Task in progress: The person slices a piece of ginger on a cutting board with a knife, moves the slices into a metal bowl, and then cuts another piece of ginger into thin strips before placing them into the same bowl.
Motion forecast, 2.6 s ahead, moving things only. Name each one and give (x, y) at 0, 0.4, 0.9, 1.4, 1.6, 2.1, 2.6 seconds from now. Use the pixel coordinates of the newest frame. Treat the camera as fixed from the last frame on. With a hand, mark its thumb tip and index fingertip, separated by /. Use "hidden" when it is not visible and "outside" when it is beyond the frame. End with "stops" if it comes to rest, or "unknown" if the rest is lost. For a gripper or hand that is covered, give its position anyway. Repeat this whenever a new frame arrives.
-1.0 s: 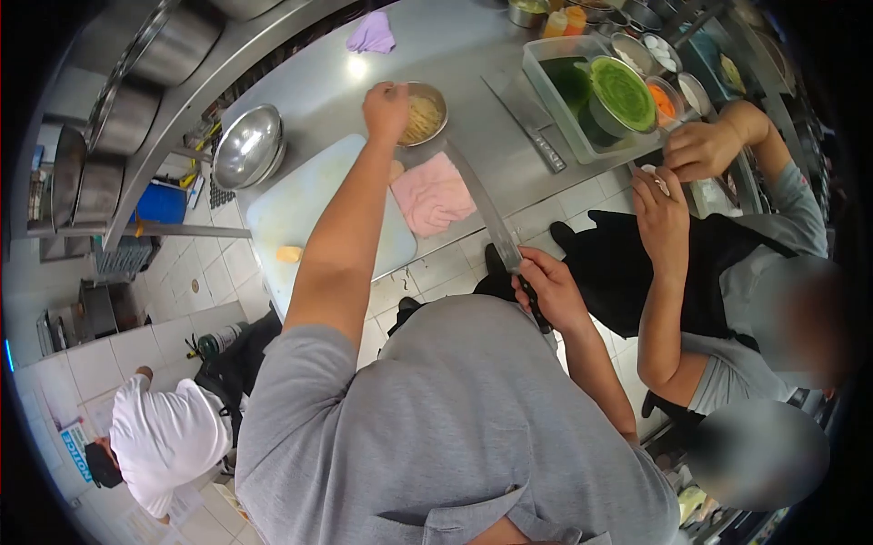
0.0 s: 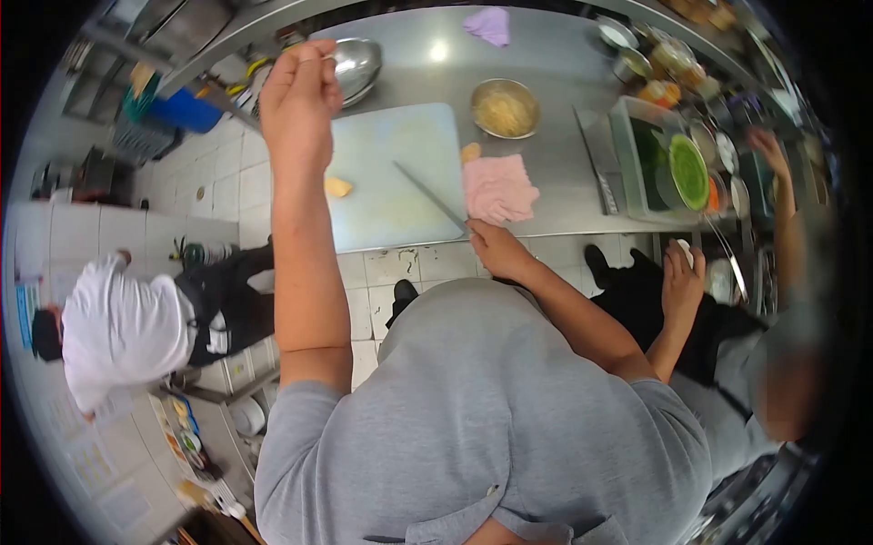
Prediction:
long kitchen knife with black handle: (445, 210) (469, 226) (453, 205) (440, 196) (443, 193) (451, 203) (455, 209)
peeled ginger chunk: (337, 187) (337, 187) (344, 189) (352, 191) (378, 194) (418, 209) hidden
left hand: (315, 47)/(338, 45) (530, 93)/(528, 84) (392, 100)/(389, 93) (352, 201)/(347, 190) (376, 201)/(371, 188) (418, 212)/(425, 196) (409, 203)/(422, 192)
right hand: (474, 233)/(470, 224) (498, 252)/(491, 243) (489, 240)/(487, 231) (468, 232)/(474, 222) (468, 230)/(475, 221) (480, 251)/(486, 238) (485, 255)/(488, 244)

